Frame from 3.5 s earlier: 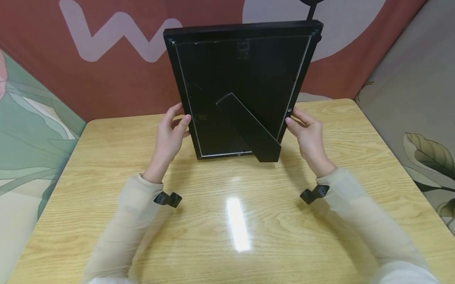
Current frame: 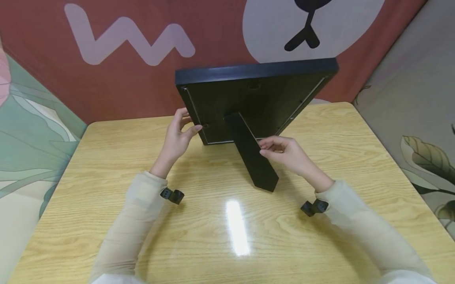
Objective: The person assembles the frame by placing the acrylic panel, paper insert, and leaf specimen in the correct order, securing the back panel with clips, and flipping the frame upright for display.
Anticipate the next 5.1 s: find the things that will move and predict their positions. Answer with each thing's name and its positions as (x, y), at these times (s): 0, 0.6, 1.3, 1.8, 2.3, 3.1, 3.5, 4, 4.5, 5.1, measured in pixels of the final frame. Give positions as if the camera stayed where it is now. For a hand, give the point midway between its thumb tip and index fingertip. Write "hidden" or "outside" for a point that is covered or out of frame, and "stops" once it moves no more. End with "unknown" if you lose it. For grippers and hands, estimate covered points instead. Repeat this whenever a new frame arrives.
black picture frame with leaves: (247, 106) (249, 113) (252, 124) (252, 124) (252, 124) (252, 124) (252, 124) (243, 124) (239, 124) (227, 126)
left hand: (202, 118) (203, 121) (202, 131) (200, 131) (183, 120) (198, 133) (201, 134) (186, 125) (210, 124) (190, 118)
right hand: (263, 149) (260, 157) (251, 168) (252, 168) (300, 136) (327, 111) (323, 114) (309, 122) (294, 124) (276, 133)

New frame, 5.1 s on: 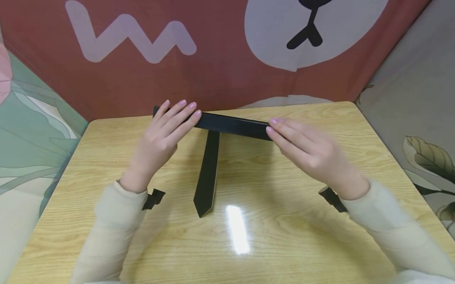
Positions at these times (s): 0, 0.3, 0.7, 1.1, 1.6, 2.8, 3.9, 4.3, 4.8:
black picture frame with leaves: (227, 125) (225, 124) (225, 124) (222, 125) (219, 127) (217, 126) (220, 123) (226, 125) (234, 128)
left hand: (191, 116) (187, 114) (215, 121) (212, 121) (196, 119) (228, 148) (208, 149) (191, 142) (196, 138)
right hand: (278, 133) (271, 136) (287, 139) (276, 141) (250, 156) (260, 153) (258, 162) (250, 169) (245, 180)

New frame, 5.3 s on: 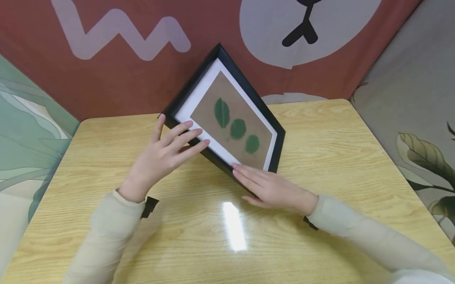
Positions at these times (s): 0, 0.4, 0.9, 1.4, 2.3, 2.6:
left hand: (197, 139) (187, 134) (196, 142) (198, 145) (187, 133) (189, 134)
right hand: (239, 185) (227, 188) (265, 126) (279, 118) (279, 128) (277, 127)

